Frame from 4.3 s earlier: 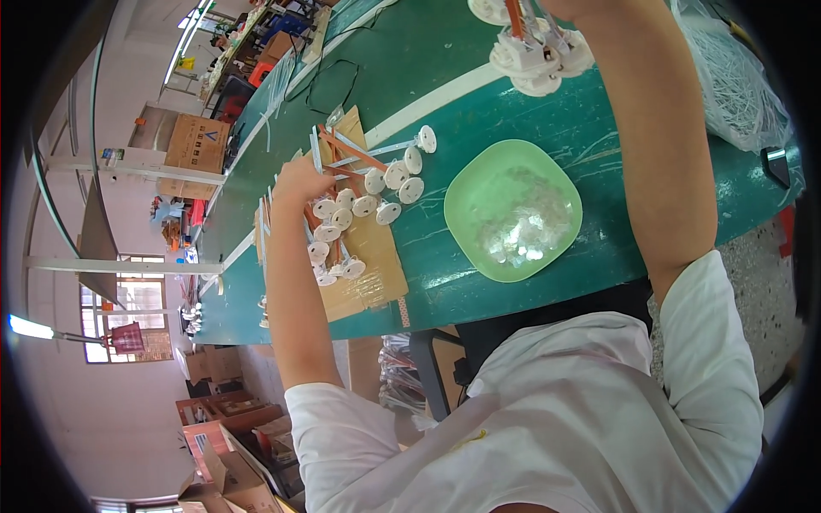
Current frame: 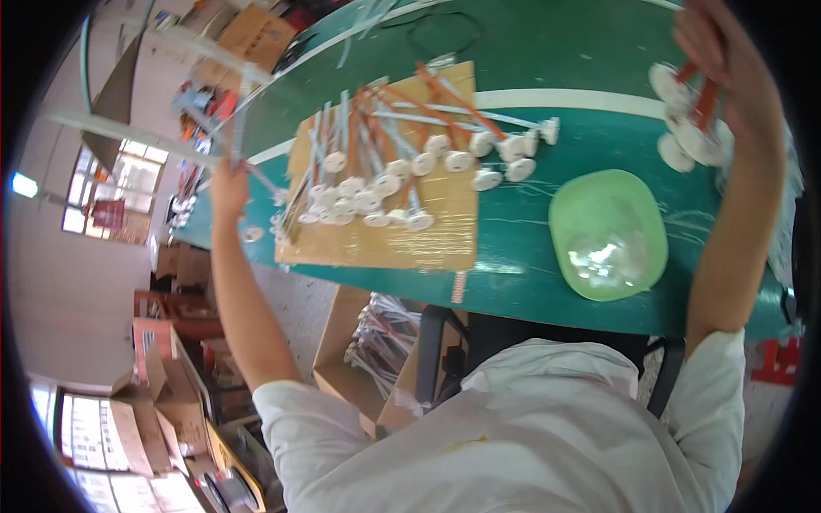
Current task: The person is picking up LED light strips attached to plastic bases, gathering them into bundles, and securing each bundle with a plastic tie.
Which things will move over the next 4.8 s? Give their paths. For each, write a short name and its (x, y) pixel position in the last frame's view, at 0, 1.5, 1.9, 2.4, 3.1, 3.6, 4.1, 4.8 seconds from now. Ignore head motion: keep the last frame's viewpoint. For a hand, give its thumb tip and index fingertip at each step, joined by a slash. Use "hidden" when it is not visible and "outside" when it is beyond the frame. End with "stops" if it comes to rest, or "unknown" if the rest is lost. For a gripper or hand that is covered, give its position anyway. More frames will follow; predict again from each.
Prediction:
bundle of LED strips with white bases: (699, 92) (616, 66) (636, 74) (658, 105) (706, 102) hidden (701, 390) (675, 408)
left hand: (240, 161)/(233, 153) (621, 47)/(622, 43) (643, 68)/(636, 66) outside unknown

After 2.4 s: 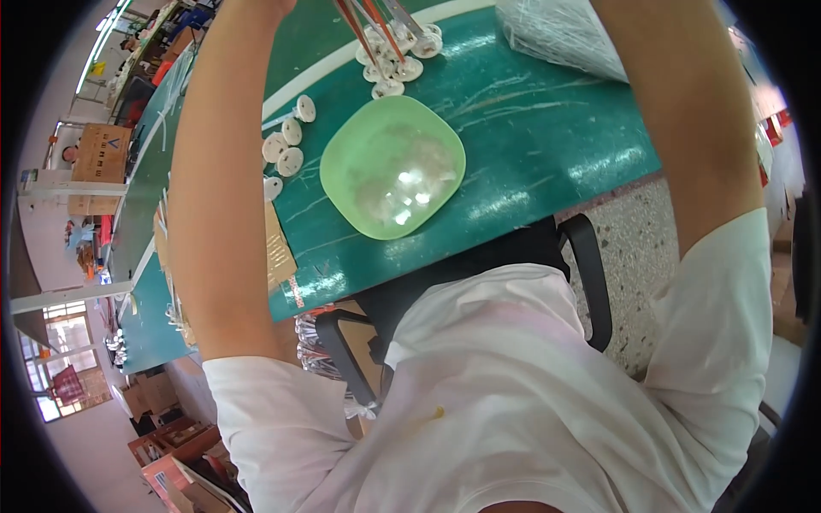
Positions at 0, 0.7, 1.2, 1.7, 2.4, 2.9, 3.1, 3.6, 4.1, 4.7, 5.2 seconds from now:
bundle of LED strips with white bases: (375, 19) outside hidden (572, 267) (581, 296) (547, 259) (544, 254) (551, 250) (574, 243) (508, 238) (505, 244)

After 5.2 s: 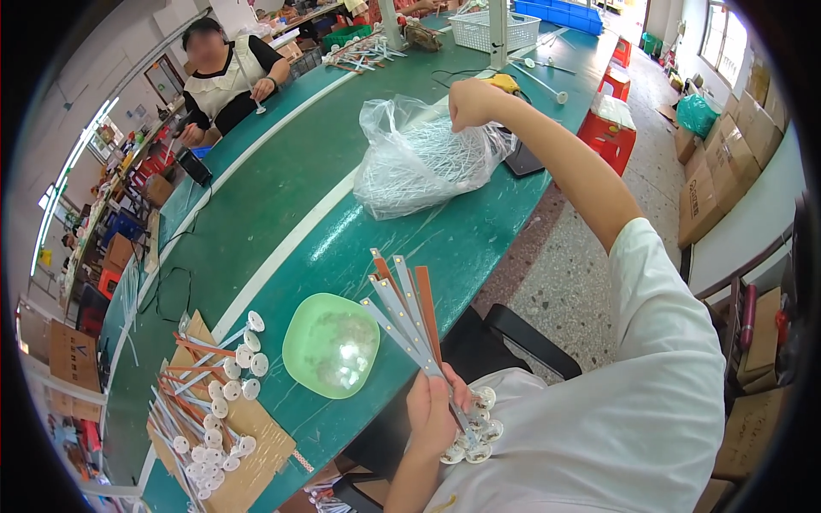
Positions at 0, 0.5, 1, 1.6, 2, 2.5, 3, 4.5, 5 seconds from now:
bundle of LED strips with white bases: (431, 359) (426, 364) (413, 352) (433, 361) (430, 354) (429, 372) (414, 369) (401, 387) (399, 376)
white plastic twist tie: (455, 131) (463, 74) (405, 368) (430, 385) (432, 385) (435, 385) (425, 381) (411, 397) (419, 386)
left hand: (437, 373)/(454, 377) (433, 376)/(443, 351) (420, 376)/(430, 340) (440, 379)/(441, 357) (443, 382)/(435, 359) (452, 391)/(438, 364) (424, 388)/(424, 366) (406, 400)/(417, 380) (408, 391)/(414, 379)
right hand: (459, 130)/(461, 122) (464, 72)/(462, 66) (443, 337)/(453, 330) (462, 389)/(446, 385) (457, 386)/(424, 383) (448, 373)/(441, 376) (434, 375)/(429, 372) (437, 392)/(427, 386) (427, 381)/(424, 382)

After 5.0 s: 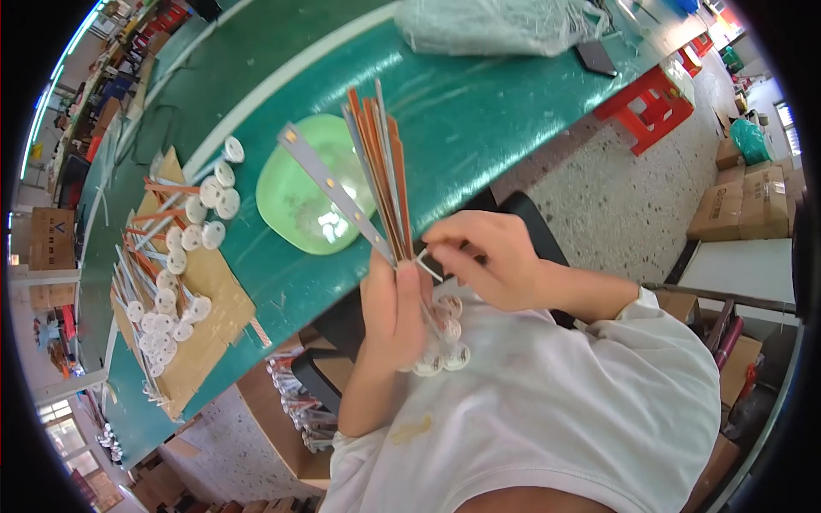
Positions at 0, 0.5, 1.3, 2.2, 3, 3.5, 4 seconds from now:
bundle of LED strips with white bases: (402, 244) (436, 259) (453, 267) (320, 314) (294, 453) (303, 352) (306, 354)
white plastic twist tie: (425, 263) (433, 275) (448, 274) (414, 247) hidden hidden (305, 355)
left hand: (410, 266)/(419, 252) (435, 279)/(433, 268) (444, 288)/(439, 269) (308, 356)/(326, 270) (277, 455)/(285, 453) (297, 350)/(299, 356) (319, 350)/(323, 358)
right hand: (436, 258)/(432, 259) (446, 281)/(448, 284) (453, 288)/(454, 290) (324, 337)/(327, 317) (257, 388)/(246, 389) (257, 378)/(247, 383) (260, 378)/(250, 383)

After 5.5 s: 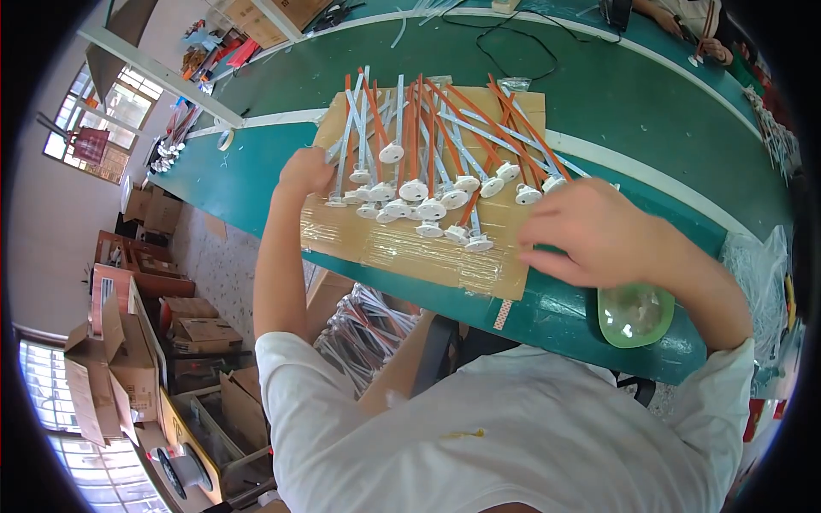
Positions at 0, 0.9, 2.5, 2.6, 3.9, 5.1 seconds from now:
bundle of LED strips with white bases: hidden (338, 139) (264, 173) (264, 173) (693, 120) (685, 137)
left hand: (326, 167)/(320, 162) (347, 154)/(327, 146) (267, 147)/(273, 165) (264, 145)/(267, 167) (582, 208)/(570, 194) (536, 140)/(523, 133)
right hand: (537, 258)/(536, 246) (553, 240)/(555, 225) (331, 134)/(337, 130) (327, 136)/(335, 131) (680, 100)/(678, 117) (666, 120)/(663, 129)

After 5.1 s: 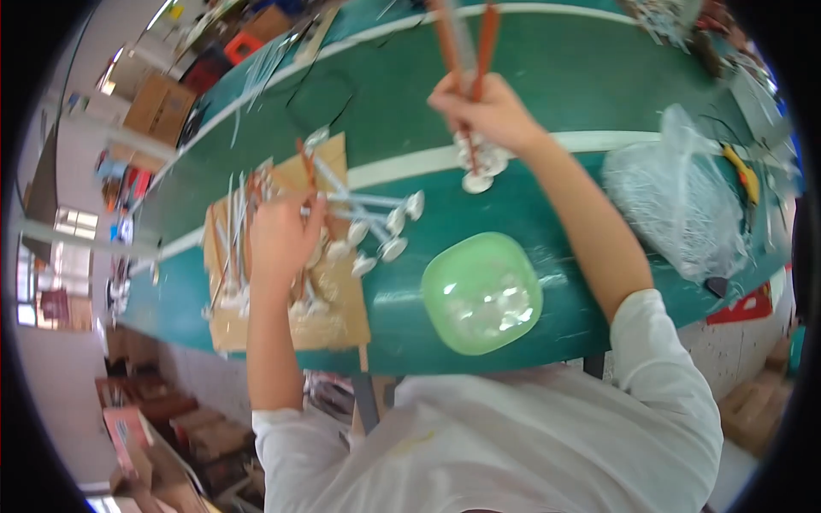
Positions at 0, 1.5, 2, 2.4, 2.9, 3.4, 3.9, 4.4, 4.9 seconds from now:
bundle of LED strips with white bases: (470, 96) (351, 167) (359, 177) (382, 162) (415, 122) (483, 89) (496, 73) (489, 93) (512, 91)
left hand: (320, 203)/(313, 200) (380, 270)/(356, 239) (356, 260)/(344, 247) (360, 251)/(344, 257) (362, 238)/(345, 230) (525, 105)/(486, 42) (555, 58)/(515, 24) (520, 68)/(483, 5) (550, 14)/outside
right hand: (432, 97)/(439, 106) (344, 199)/(362, 170) (362, 198)/(370, 181) (379, 173)/(391, 163) (417, 139)/(424, 129) (474, 145)/(468, 105) (478, 127)/(472, 80) (464, 147)/(491, 122) (470, 125)/(475, 50)

